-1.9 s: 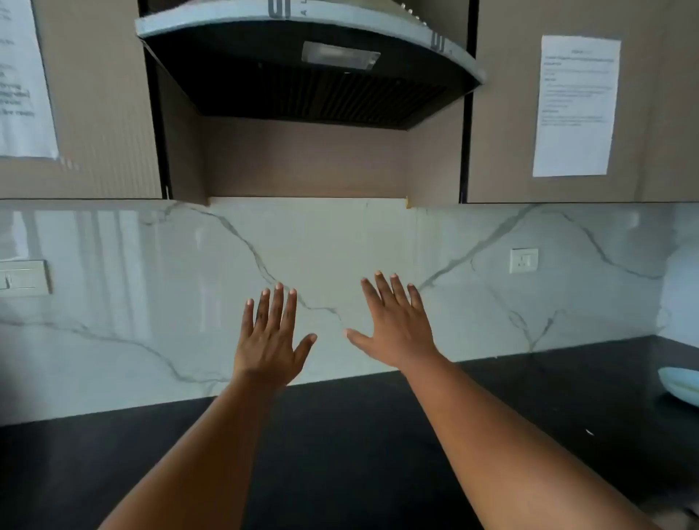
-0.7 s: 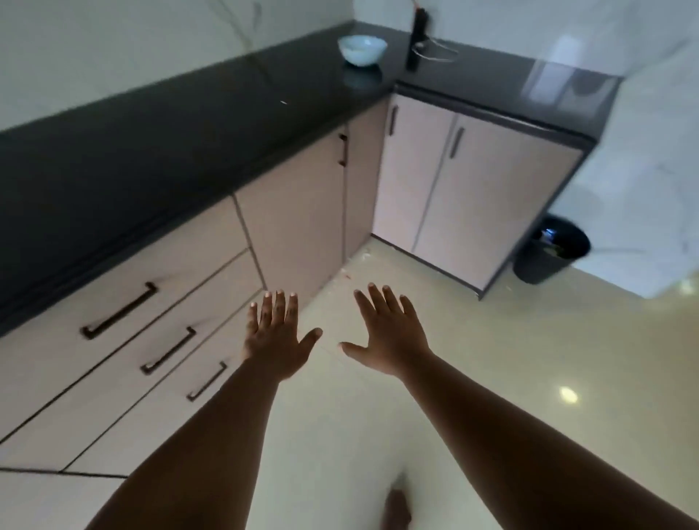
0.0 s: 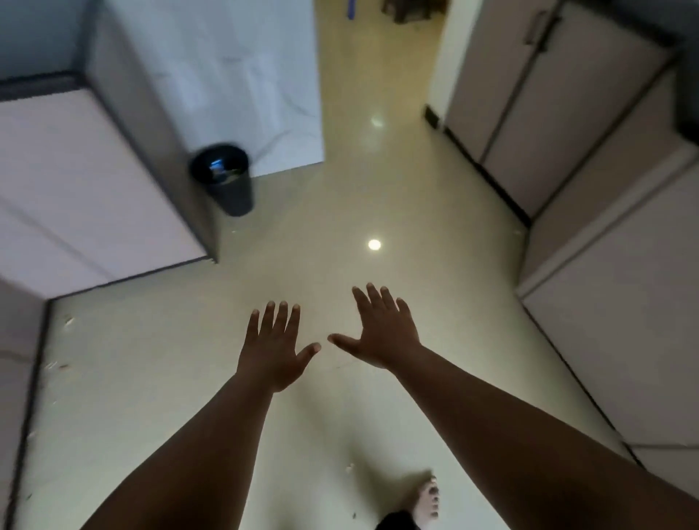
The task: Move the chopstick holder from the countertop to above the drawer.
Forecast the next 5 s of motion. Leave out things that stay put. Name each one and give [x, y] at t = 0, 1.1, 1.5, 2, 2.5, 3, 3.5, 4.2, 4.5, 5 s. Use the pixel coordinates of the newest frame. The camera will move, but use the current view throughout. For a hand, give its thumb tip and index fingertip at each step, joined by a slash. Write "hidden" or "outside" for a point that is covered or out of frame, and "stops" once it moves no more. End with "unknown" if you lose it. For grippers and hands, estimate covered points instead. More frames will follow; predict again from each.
dark ribbed chopstick holder: hidden outside outside outside [683, 40] [393, 114] [250, 173] [17, 351] outside outside
left hand: [317, 340]/[293, 300] outside outside outside outside/[679, 10] [372, 63]/[361, 80] [209, 118]/[194, 136] outside outside unknown
right hand: [330, 334]/[357, 283] outside outside outside outside/[693, 11] [389, 63]/[389, 73] [206, 122]/[210, 131] outside outside unknown

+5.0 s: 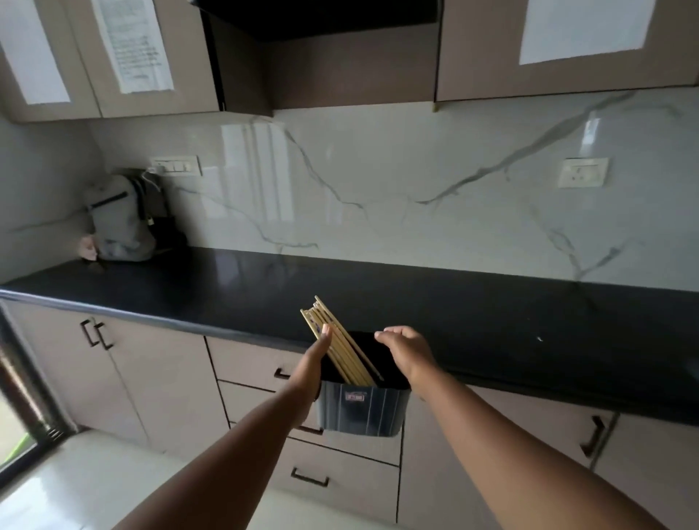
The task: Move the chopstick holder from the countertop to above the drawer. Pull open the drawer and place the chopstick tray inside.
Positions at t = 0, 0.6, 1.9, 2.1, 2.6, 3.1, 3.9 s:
dark ribbed chopstick holder: [364, 390] [345, 329] [333, 288] stops
top drawer with black handle: [286, 374] [286, 374] [286, 374] [286, 374] [286, 374] [293, 371] [273, 351]
left hand: [334, 327]/[343, 338] [322, 280]/[335, 296] [311, 267]/[300, 266] [296, 299]/[287, 282] [284, 319]/[278, 300] stops
right hand: [376, 333]/[380, 335] [352, 286]/[358, 287] [356, 251]/[362, 259] [334, 278]/[349, 272] [277, 367]/[283, 356] [282, 393]/[294, 381] [259, 387]/[266, 388]

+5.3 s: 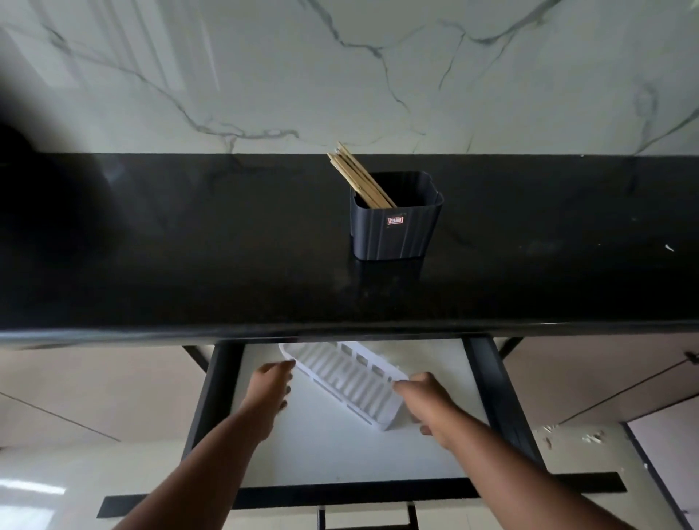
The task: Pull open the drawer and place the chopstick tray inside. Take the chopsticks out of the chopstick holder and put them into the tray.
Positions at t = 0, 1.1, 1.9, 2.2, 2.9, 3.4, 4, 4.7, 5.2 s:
dark ribbed chopstick holder: [394, 217] [394, 217] [394, 217] [394, 217] [385, 224] [361, 258] [364, 265] stops
white slotted plastic tray: [345, 379] [358, 408] [347, 380] stops
left hand: [291, 359]/[292, 362] [293, 379]/[289, 391] [342, 181]/[333, 196] [356, 160]/[339, 184] [334, 159]/[356, 189] [295, 199]/[331, 218] [310, 202]/[313, 210] [315, 281]/[285, 239] [312, 301]/[285, 260]
right hand: [395, 383]/[402, 387] [423, 388]/[419, 389] [449, 202]/[454, 227] [456, 170]/[454, 199] [437, 147]/[412, 181] [415, 184]/[397, 213] [405, 185]/[429, 181] [305, 208]/[312, 206] [317, 206]/[328, 211]

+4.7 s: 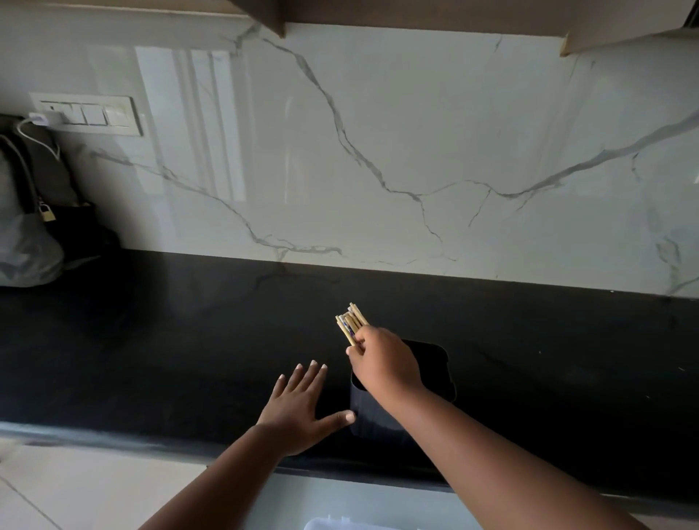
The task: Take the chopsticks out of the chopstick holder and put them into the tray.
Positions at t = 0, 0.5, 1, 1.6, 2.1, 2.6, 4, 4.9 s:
pair of blue-patterned wooden chopsticks: hidden hidden [369, 350] [377, 350] [430, 277] [402, 291] [394, 298] [384, 351]
left hand: [352, 414]/[324, 360] [345, 432]/[321, 379] [346, 431]/[321, 379] [345, 432]/[320, 379] [339, 402]/[314, 363] [380, 313]/[416, 296] [393, 266]/[400, 250] [376, 301]/[375, 314]
right hand: [350, 340]/[356, 337] [362, 340]/[371, 344] [347, 359]/[362, 358] [364, 347]/[372, 358] [433, 231]/[428, 237] [399, 231]/[394, 239] [387, 250]/[397, 247] [384, 373]/[387, 365]

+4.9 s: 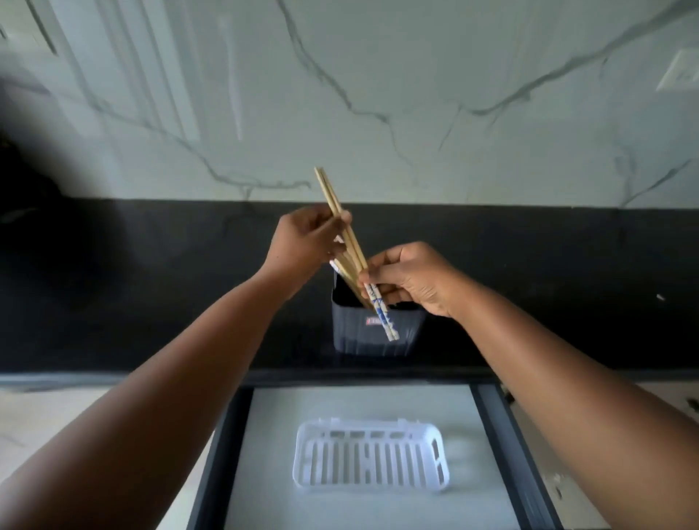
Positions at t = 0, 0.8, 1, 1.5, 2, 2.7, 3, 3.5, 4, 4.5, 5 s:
pair of blue-patterned wooden chopsticks: [357, 256] [365, 466] [365, 468] [367, 472] [366, 480] stops
pair of blue-patterned wooden chopsticks: hidden hidden hidden hidden hidden hidden hidden hidden [358, 268] [391, 203] [361, 201]
left hand: [347, 212]/[347, 226] [316, 330]/[288, 300] [316, 329]/[289, 300] [316, 330]/[289, 300] [316, 330]/[290, 300] [317, 331]/[290, 299] [317, 330]/[289, 299] [319, 330]/[289, 299] [318, 331]/[289, 300] [311, 259]/[304, 211] [349, 218]/[375, 219]
right hand: [360, 282]/[362, 275] [380, 467]/[375, 476] [378, 474]/[378, 478] [380, 475]/[381, 482] [381, 463]/[370, 468] [357, 401]/[352, 389] [360, 253]/[356, 251] [347, 278]/[352, 263] [360, 268]/[364, 274] [383, 173]/[385, 172] [355, 157]/[353, 160]

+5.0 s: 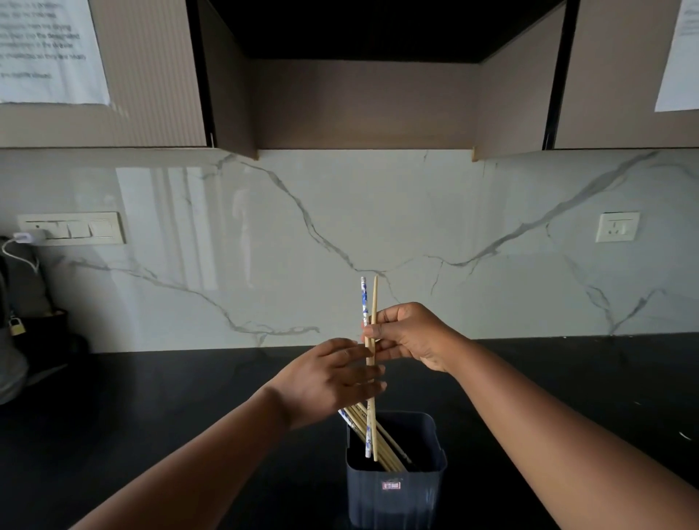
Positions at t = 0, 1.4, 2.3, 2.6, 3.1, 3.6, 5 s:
pair of blue-patterned wooden chopsticks: [370, 366] [358, 382] [361, 380] [366, 446] outside outside outside
left hand: [361, 382]/[383, 382] [356, 357]/[367, 345] [359, 358]/[361, 349] [332, 428]/[326, 398] [311, 510]/[282, 470] stops
right hand: [363, 331]/[361, 331] [355, 343]/[372, 322] [357, 405]/[357, 398] [373, 481]/[374, 473] outside outside outside

